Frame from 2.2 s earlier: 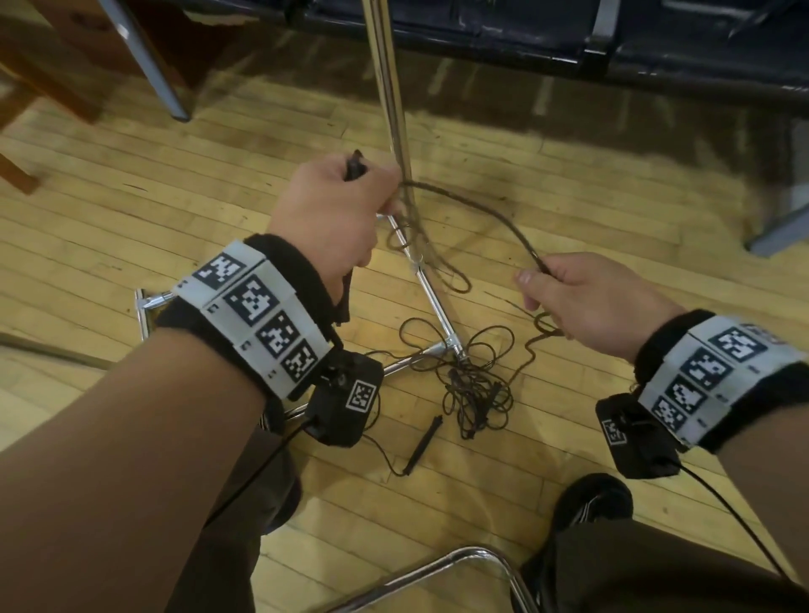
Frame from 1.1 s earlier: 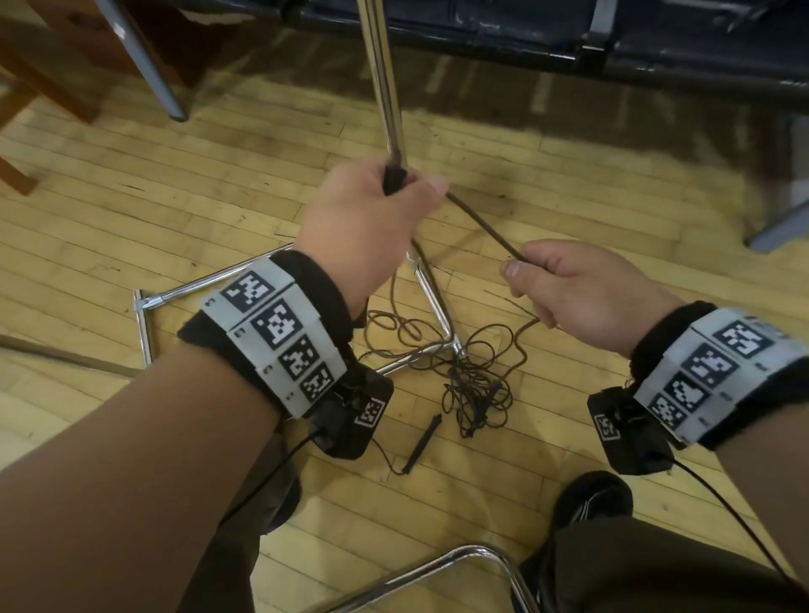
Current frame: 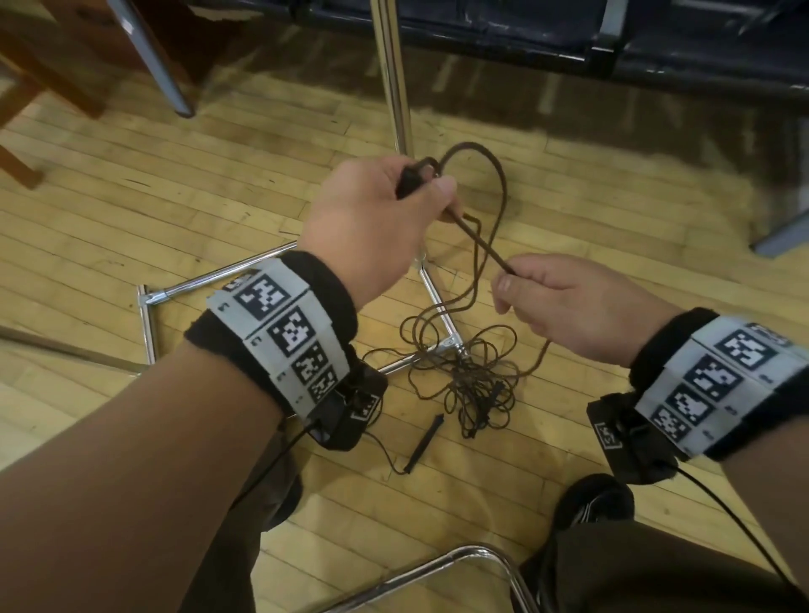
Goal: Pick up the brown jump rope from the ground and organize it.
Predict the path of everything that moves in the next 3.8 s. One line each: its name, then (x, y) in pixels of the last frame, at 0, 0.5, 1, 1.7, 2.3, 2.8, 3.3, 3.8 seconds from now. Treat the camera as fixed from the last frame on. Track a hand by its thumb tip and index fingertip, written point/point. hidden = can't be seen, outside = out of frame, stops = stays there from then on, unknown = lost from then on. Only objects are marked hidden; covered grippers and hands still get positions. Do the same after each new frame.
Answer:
brown jump rope with black handles: (473, 234) (421, 311) (461, 256) (383, 298) (444, 264) (379, 328) (437, 260) (388, 278)
left hand: (447, 176)/(457, 202) (401, 153)/(413, 152) (447, 187)/(439, 216) (401, 167)/(413, 181) (451, 191)/(448, 206) (400, 167)/(407, 193) (426, 159)/(424, 180) (397, 174)/(413, 164)
right hand: (497, 275)/(496, 310) (483, 283)/(491, 312) (508, 252)/(509, 292) (488, 274)/(502, 315) (516, 242)/(514, 290) (489, 273)/(495, 316) (514, 256)/(514, 298) (500, 265)/(506, 310)

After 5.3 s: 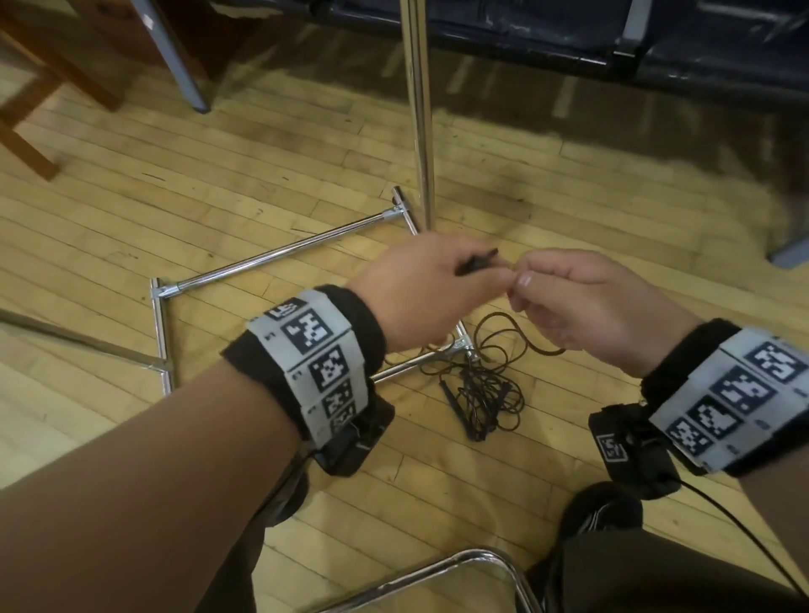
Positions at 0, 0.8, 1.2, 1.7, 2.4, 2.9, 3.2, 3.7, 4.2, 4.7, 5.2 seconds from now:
brown jump rope with black handles: (483, 265) (421, 313) (452, 328) (398, 303) (414, 288) (432, 313) (438, 341) (403, 313) (500, 329) (491, 292) (464, 255)
left hand: (507, 272)/(504, 289) (434, 213)/(438, 219) (503, 275)/(490, 293) (379, 151)/(386, 161) (405, 146)/(407, 175) (457, 224)/(452, 155) (502, 283)/(498, 289) (391, 155)/(396, 150) (508, 301)/(501, 289) (479, 308)/(498, 289) (459, 258)/(473, 261)
right hand: (518, 276)/(516, 312) (510, 288)/(513, 325) (516, 277)/(516, 316) (534, 276)/(540, 317) (529, 270)/(527, 306) (508, 308)/(512, 339) (506, 285)/(504, 324) (529, 278)/(534, 317) (517, 266)/(506, 286) (519, 264)/(510, 259) (491, 306)/(475, 299)

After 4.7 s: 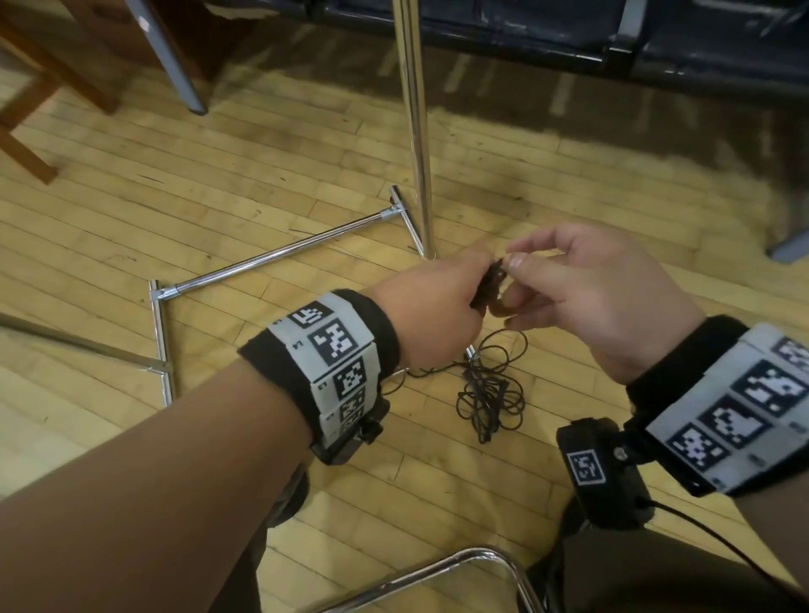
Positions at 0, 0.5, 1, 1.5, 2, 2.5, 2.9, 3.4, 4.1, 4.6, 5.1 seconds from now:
brown jump rope with black handles: (487, 291) (459, 254) (466, 206) (468, 220) (461, 324) (477, 336) (509, 311) (478, 249) (456, 263) (456, 307) (526, 326)
left hand: (475, 307)/(493, 287) (455, 256)/(468, 259) (492, 223)/(494, 202) (465, 193)/(455, 163) (462, 346)/(454, 332) (461, 358)/(460, 357) (536, 357)/(486, 346) (524, 268)/(476, 294) (477, 275)/(423, 295) (455, 321)/(427, 321) (520, 352)/(507, 354)
right hand: (514, 262)/(505, 257) (487, 304)/(471, 297) (485, 242)/(478, 275) (497, 222)/(486, 267) (454, 315)/(474, 333) (466, 357)/(472, 351) (519, 263)/(515, 299) (505, 264)/(501, 309) (475, 311)/(456, 313) (471, 327)/(467, 340) (505, 264)/(507, 307)

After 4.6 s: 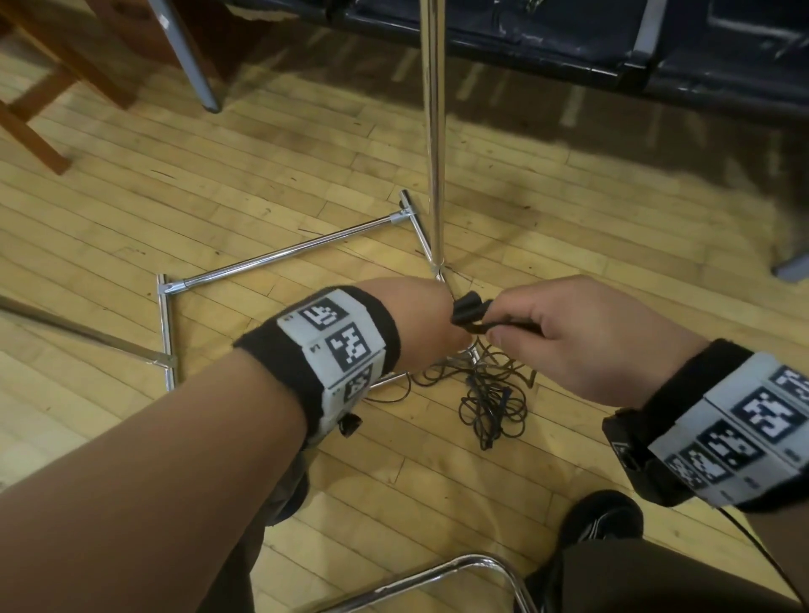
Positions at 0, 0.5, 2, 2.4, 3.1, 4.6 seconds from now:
brown jump rope with black handles: (470, 312) (541, 334) (550, 298) (479, 303) (554, 337) (471, 269)
left hand: (468, 326)/(440, 325) (534, 359)/(521, 360) (540, 324)/(533, 326) (462, 312)/(460, 314) (537, 367)/(525, 368) (451, 291)/(447, 273)
right hand: (487, 333)/(482, 345) (523, 271)/(522, 313) (535, 261)/(529, 314) (480, 310)/(511, 342) (526, 263)/(526, 314) (480, 328)/(499, 368)

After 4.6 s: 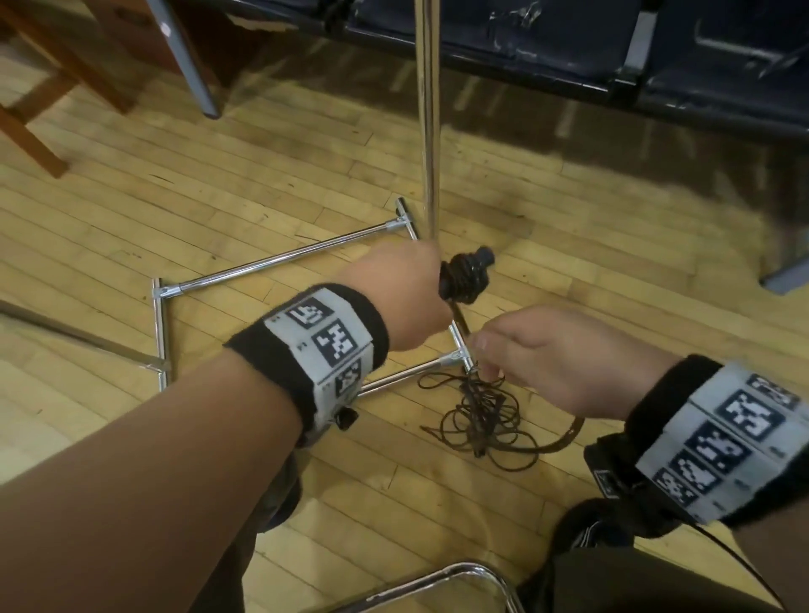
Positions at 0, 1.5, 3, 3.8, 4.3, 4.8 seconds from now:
brown jump rope with black handles: (463, 278) (460, 242) (536, 338) (491, 277) (514, 289) (534, 377)
left hand: (444, 299)/(439, 281) (470, 239)/(472, 240) (527, 377)/(523, 365) (495, 323)/(486, 299) (545, 273)/(521, 298) (535, 419)/(535, 392)
right hand: (470, 335)/(489, 375) (498, 281)/(488, 306) (507, 352)/(510, 365) (505, 313)/(505, 347) (502, 325)/(510, 357) (520, 360)/(527, 352)

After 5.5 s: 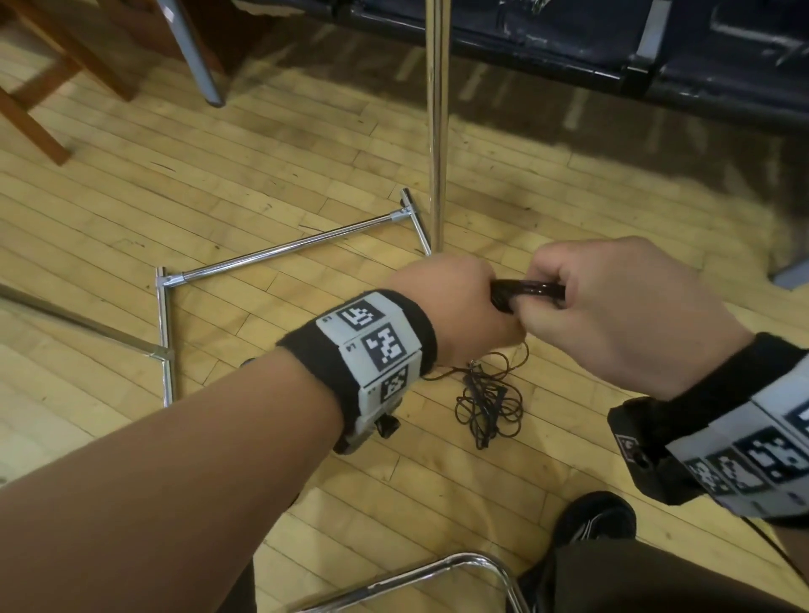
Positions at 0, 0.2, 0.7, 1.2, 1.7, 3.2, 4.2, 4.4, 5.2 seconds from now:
brown jump rope with black handles: (508, 294) (493, 249) (502, 277) (530, 383) (486, 258) (486, 247) (542, 314) (528, 375) (473, 241)
left hand: (517, 313)/(488, 321) (507, 274)/(489, 272) (565, 259)/(533, 274) (536, 417)/(525, 398) (502, 284)/(484, 278) (514, 271)/(493, 265) (567, 347)/(554, 336) (542, 420)/(526, 392) (499, 258)/(489, 243)
right hand: (515, 297)/(535, 311) (519, 275)/(524, 293) (524, 286)/(527, 318) (516, 353)/(532, 350) (514, 285)/(513, 300) (516, 278)/(520, 293) (519, 337)/(524, 351) (516, 364)/(497, 358) (506, 281)/(509, 303)

